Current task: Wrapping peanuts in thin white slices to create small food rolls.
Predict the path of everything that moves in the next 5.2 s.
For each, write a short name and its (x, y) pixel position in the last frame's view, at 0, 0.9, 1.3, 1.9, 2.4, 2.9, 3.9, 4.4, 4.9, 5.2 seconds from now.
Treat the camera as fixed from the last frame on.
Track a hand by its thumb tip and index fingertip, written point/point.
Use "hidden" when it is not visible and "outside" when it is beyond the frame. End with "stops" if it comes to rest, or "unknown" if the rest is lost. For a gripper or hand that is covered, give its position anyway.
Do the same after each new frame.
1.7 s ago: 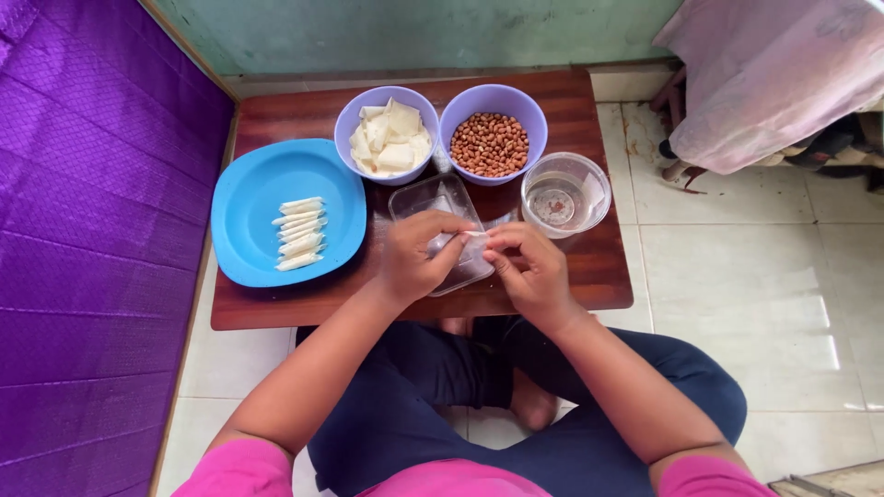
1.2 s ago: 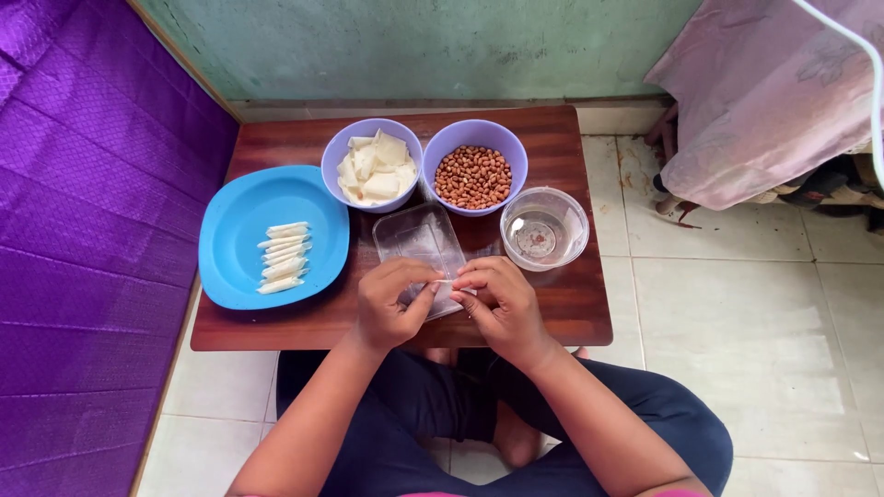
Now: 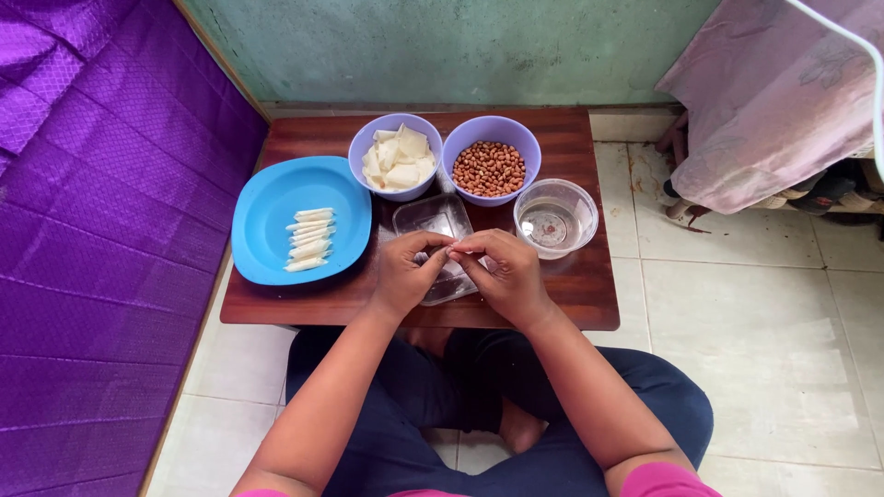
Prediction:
thin white wrapper slice: (450, 257) (452, 254) (451, 254) (452, 258) (451, 270) (450, 270) (432, 252) (441, 256) (410, 225) hidden
left hand: (453, 251)/(455, 246) (448, 246)/(450, 248) (447, 248)/(452, 242) (449, 252)/(453, 250) (455, 253)/(454, 252) (468, 278)/(461, 263) (438, 243)/(423, 229) (448, 252)/(435, 233) (411, 221)/(407, 220) (408, 224)/(427, 220)
right hand: (453, 252)/(456, 251) (460, 253)/(461, 251) (459, 250)/(460, 248) (454, 256)/(456, 252) (454, 254)/(455, 249) (461, 249)/(462, 245) (455, 261)/(457, 257) (459, 259)/(452, 256) (450, 267)/(451, 257) (450, 270)/(451, 257)

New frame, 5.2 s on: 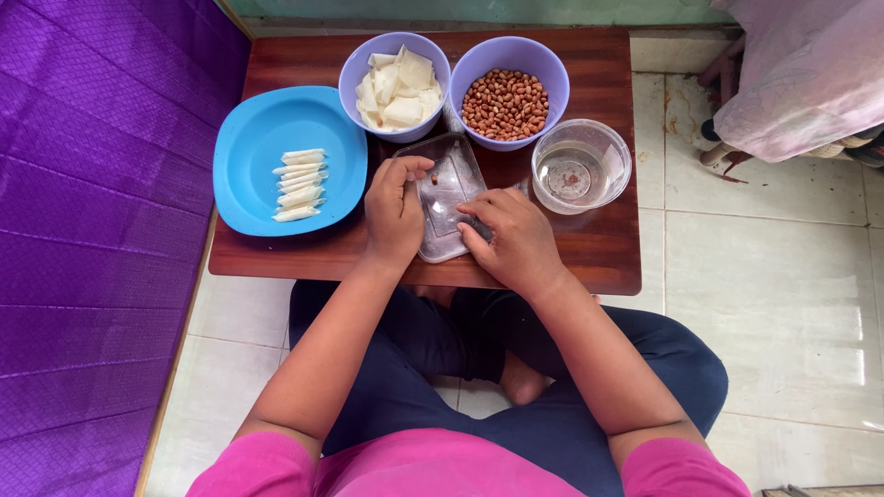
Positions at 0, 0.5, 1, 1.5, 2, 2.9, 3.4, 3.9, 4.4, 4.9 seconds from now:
left hand: (412, 172)/(434, 168) (443, 187)/(445, 180) (441, 188)/(441, 184) (465, 215)/(466, 200) (468, 217)/(465, 200) (438, 219)/(459, 190) (441, 220)/(466, 193) (453, 202)/(446, 179) (456, 209)/(443, 186) (469, 222)/(459, 193)
right hand: (460, 226)/(462, 212) (460, 228)/(462, 215) (462, 226)/(463, 214) (469, 223)/(465, 214) (470, 217)/(466, 212) (471, 222)/(473, 220) (474, 220)/(471, 219) (472, 218)/(466, 215) (471, 223)/(471, 192) (469, 221)/(468, 212)

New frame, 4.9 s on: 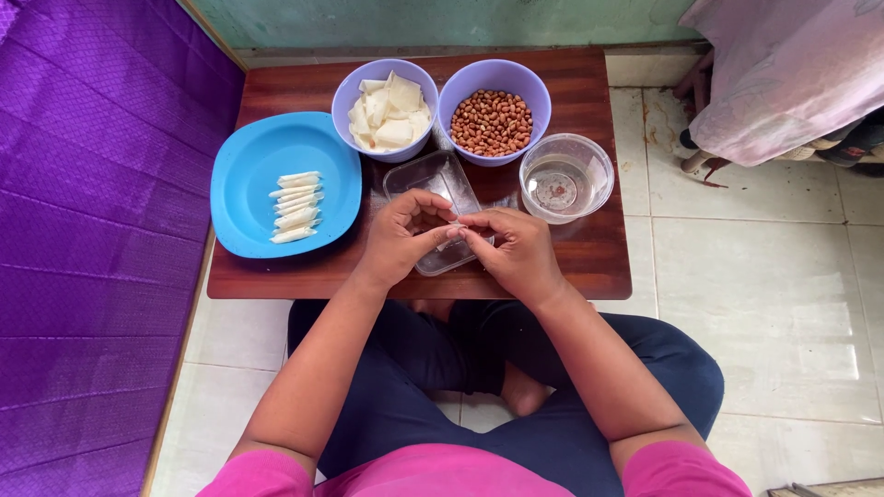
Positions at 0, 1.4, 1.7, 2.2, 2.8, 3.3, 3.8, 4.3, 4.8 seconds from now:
right hand: (460, 233)/(458, 225) (455, 231)/(458, 227) (453, 231)/(459, 216) (459, 227)/(459, 224) (449, 235)/(455, 233) (454, 234)/(455, 211) stops

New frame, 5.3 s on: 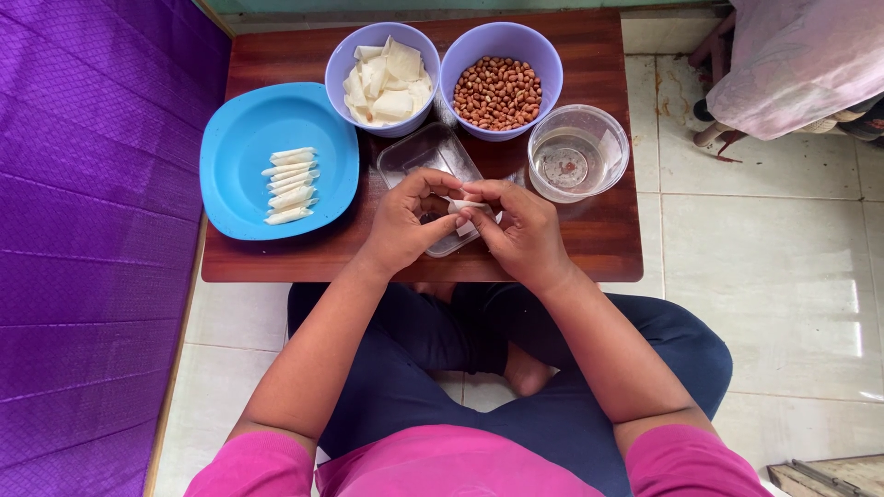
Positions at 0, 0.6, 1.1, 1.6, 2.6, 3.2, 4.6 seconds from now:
right hand: (460, 207)/(463, 187) (459, 209)/(459, 197) (463, 212)/(459, 197) (464, 216)/(460, 184) (457, 211)/(459, 188) (459, 214)/(454, 203) (459, 213)/(458, 189)

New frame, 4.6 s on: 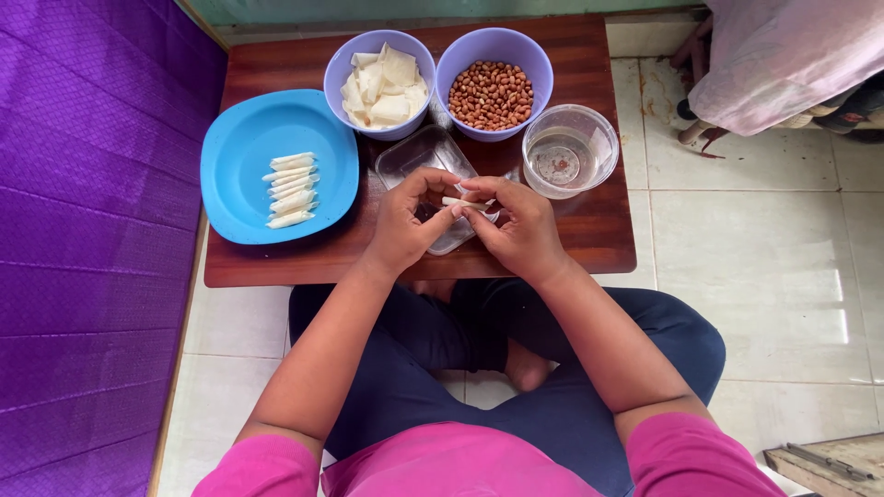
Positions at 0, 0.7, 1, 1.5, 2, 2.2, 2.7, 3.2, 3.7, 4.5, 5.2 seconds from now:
left hand: (466, 209)/(462, 182) (463, 207)/(460, 193) (463, 211)/(457, 200) (462, 209)/(456, 199) (458, 207)/(453, 196) (457, 208)/(453, 197) (461, 211)/(454, 197) (454, 207)/(444, 188) (448, 206)/(450, 176) (450, 206)/(455, 173) (456, 212)/(460, 198)
right hand: (462, 209)/(461, 185) (462, 216)/(451, 198) (464, 217)/(462, 184) (468, 207)/(467, 176) (459, 205)/(455, 194) (458, 205)/(456, 199) (458, 210)/(458, 206) (462, 217)/(454, 204) (458, 207)/(454, 185) (462, 202)/(461, 200) (462, 208)/(466, 204)

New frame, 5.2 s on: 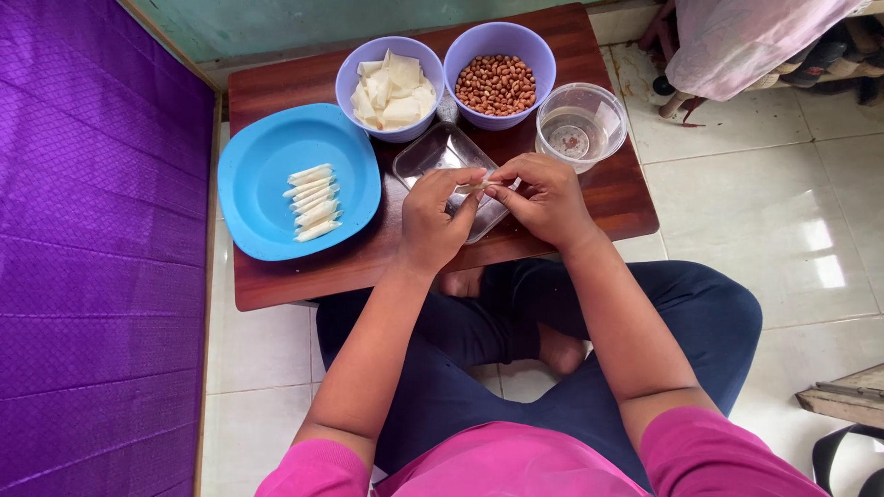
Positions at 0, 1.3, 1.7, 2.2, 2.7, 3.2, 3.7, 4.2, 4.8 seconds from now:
thin white wrapper slice: (482, 185) (500, 172) (463, 179) (275, 148) (300, 149) (300, 141) (308, 145) stops
left hand: (483, 191)/(488, 175) (487, 175)/(480, 161) (426, 209)/(425, 206) (272, 181)/(260, 160) (285, 154)/(288, 139) (303, 157)/(297, 147) (307, 162)/(304, 144) (297, 165)/(308, 145) (297, 162)/(309, 140)
right hand: (487, 187)/(492, 183) (511, 177)/(514, 172) (475, 181)/(480, 171) (290, 147)/(289, 143) (315, 140)/(316, 140) (317, 136)/(321, 138) (318, 138)/(324, 144) (330, 139)/(329, 142) (322, 139)/(321, 135)

